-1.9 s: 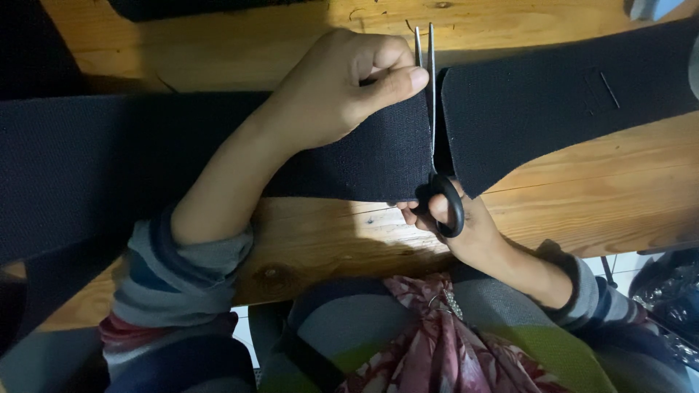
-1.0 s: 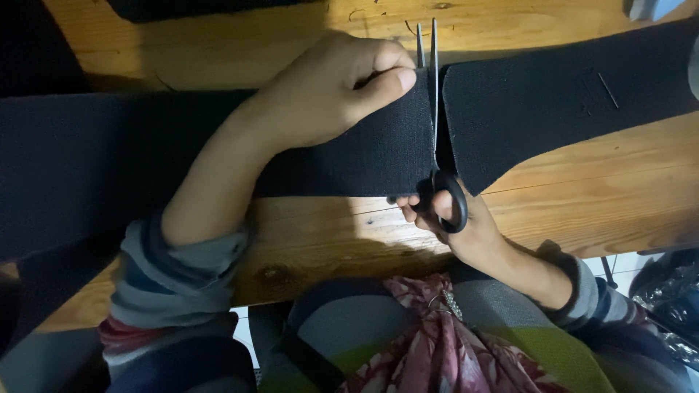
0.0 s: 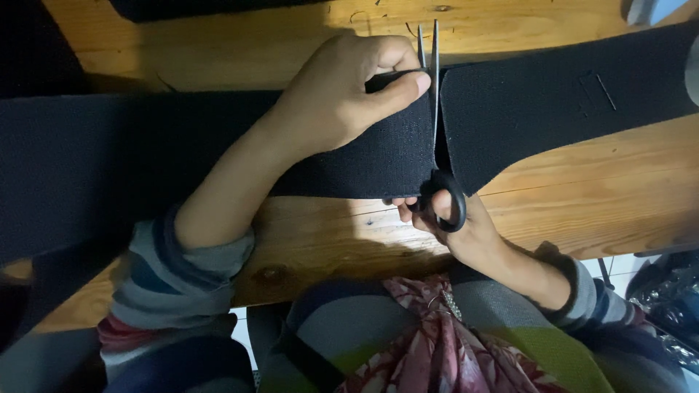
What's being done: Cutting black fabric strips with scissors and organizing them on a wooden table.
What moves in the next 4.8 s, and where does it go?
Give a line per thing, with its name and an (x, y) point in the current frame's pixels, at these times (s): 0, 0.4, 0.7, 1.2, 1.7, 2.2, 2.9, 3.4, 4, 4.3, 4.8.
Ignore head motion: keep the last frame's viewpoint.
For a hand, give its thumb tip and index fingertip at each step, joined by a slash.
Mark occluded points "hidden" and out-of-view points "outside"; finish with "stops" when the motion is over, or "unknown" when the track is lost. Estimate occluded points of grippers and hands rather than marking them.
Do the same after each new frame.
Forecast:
black-handled scissors: (436, 155) (436, 158) (435, 158) (435, 159) (439, 142) (442, 141) (394, 201) (376, 193) (377, 210) (378, 208) (368, 220)
long rolled black fabric band: (180, 147) (180, 149) (180, 149) (180, 149) (182, 151) (169, 144) (117, 136) (112, 143) (109, 153) (116, 155) (120, 154)
left hand: (426, 81)/(395, 98) (427, 86)/(390, 99) (428, 84)/(389, 98) (428, 86)/(394, 101) (431, 122)/(410, 134) (413, 84)/(389, 102) (375, 47)/(384, 40) (374, 31)/(380, 26) (375, 40)/(380, 34) (377, 41)/(381, 33) (382, 36)/(385, 35)
right hand: (430, 202)/(406, 206) (423, 204)/(409, 218) (435, 203)/(418, 223) (437, 205)/(433, 203) (443, 192)/(431, 205) (444, 187)/(418, 202) (394, 245)/(406, 238) (395, 221)/(397, 215) (400, 228)/(405, 225) (407, 227)/(409, 220) (410, 244)/(402, 215)

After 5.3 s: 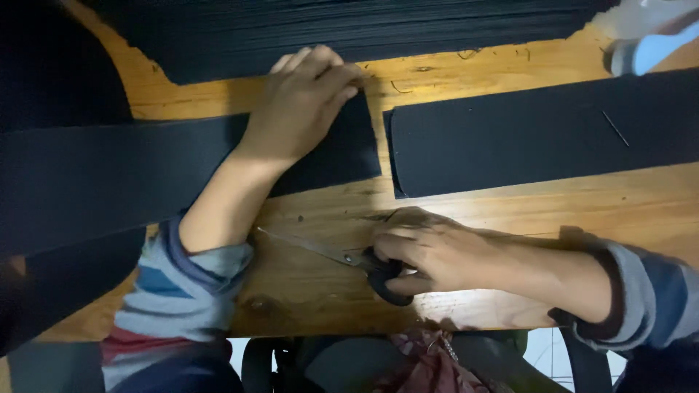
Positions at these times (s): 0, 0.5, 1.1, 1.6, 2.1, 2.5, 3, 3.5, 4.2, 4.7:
black-handled scissors: (354, 260) (355, 261) (355, 264) (355, 261) (355, 260) (357, 260) (352, 261) (350, 261) (348, 254) (442, 65)
long rolled black fabric band: (147, 171) (149, 161) (141, 119) (123, 132) (107, 133) (92, 126) (89, 135) (49, 142) stops
pinned black fabric strip: (588, 130) (588, 130) (588, 130) (588, 130) (588, 130) (588, 130) (588, 130) (588, 130) (580, 134) (560, 139)
left hand: (353, 89)/(360, 75) (321, 145)/(343, 114) (324, 155)/(354, 120) (342, 155)/(361, 122) (331, 149)/(358, 126) (333, 161)/(358, 130) (361, 154)/(362, 119) (411, 161)/(396, 104) (403, 170)/(392, 116) (382, 165)/(376, 110)
right hand: (391, 285)/(390, 258) (392, 286)/(389, 258) (395, 290)/(388, 258) (394, 288)/(385, 256) (395, 285)/(385, 253) (398, 286)/(386, 254) (394, 287)/(393, 261) (387, 287)/(390, 263) (388, 282)/(392, 260) (463, 111)/(484, 88)

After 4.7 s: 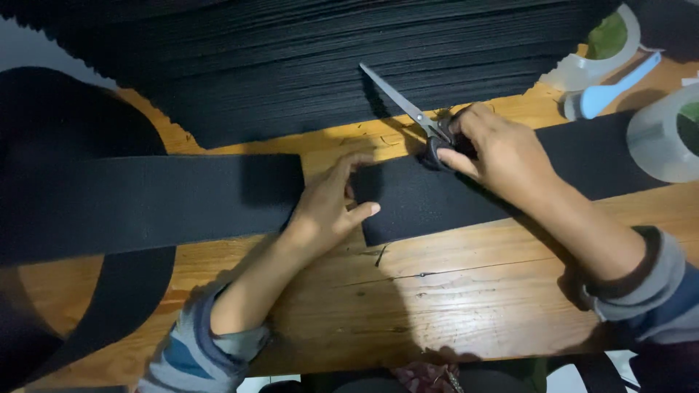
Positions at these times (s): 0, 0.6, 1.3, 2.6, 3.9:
pinned black fabric strip: (535, 171) (495, 188) (449, 184) (433, 184) (429, 198)
clear tape roll: (673, 135) (673, 135) (607, 153) (685, 124) (639, 141)
left hand: (376, 204)/(367, 158) (349, 213)/(346, 178) (302, 199)/(297, 185) (288, 187)/(293, 167) (323, 197)/(313, 161)
right hand: (442, 154)/(456, 134) (450, 138)/(470, 122) (599, 112)/(620, 78) (651, 84)/(628, 74) (488, 207)/(494, 153)

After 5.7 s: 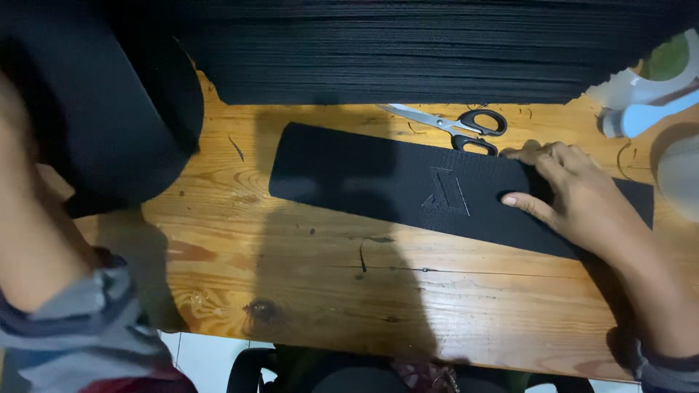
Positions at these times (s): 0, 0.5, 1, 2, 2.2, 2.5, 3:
long rolled black fabric band: (93, 109) (113, 112) (85, 109) (149, 112) stops
pinned black fabric strip: (450, 192) (448, 192) (448, 192) (463, 185) (462, 178) (438, 162) (458, 145)
left hand: outside (97, 57)/outside (128, 118)/(63, 25) (332, 147)/(318, 83) (323, 146)/(307, 78) (299, 150)/(288, 130) (279, 138)/(264, 129)
right hand: (508, 204)/(508, 156) (506, 203)/(506, 153) (506, 203)/(507, 156) (516, 192)/(534, 148) (534, 179)/(553, 155) (547, 166)/(567, 152) (621, 137)/(653, 122)

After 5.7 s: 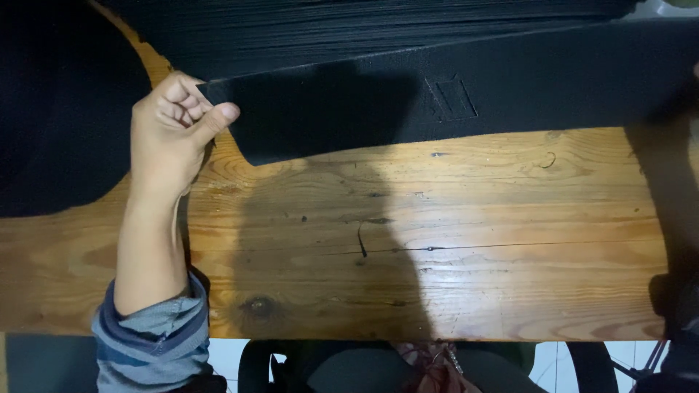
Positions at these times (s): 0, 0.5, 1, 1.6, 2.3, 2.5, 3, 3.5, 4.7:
pinned black fabric strip: (453, 92) (452, 90) (443, 95) (438, 106) (432, 115) (430, 118) (429, 137) (425, 136) (428, 182)
left hand: (237, 107)/(215, 104) (238, 108)/(209, 109) (220, 101)/(194, 109) (212, 105)/(191, 115) (213, 108)/(187, 117) (215, 112)/(186, 120) (221, 135)/(196, 143) (213, 137)/(193, 140) (368, 218)/(376, 162)

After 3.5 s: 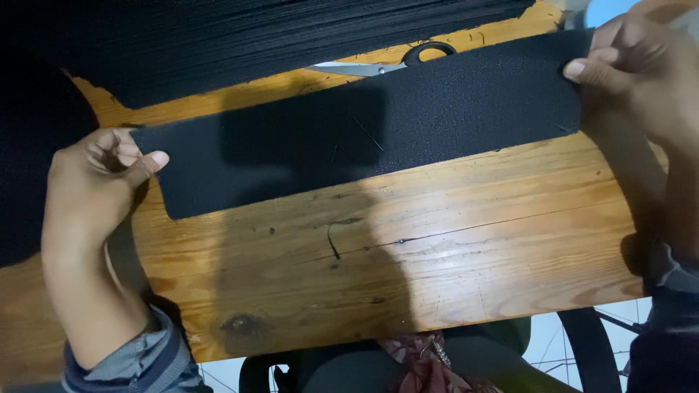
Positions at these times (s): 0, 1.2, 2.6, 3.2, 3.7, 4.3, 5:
pinned black fabric strip: (371, 126) (375, 172) (304, 273) stops
left hand: (159, 157)/(137, 163) (313, 218)/(312, 160) (372, 170)/(341, 181) (372, 168)/(338, 180) (371, 168)/(331, 179) (371, 169)/(330, 178) (371, 170)/(342, 182)
right hand: (568, 64)/(602, 68) (547, 73)/(580, 72) (425, 170)/(430, 152) (444, 164)/(426, 132) (430, 171)/(431, 157) (470, 122)/(484, 110) (429, 154)/(441, 169)

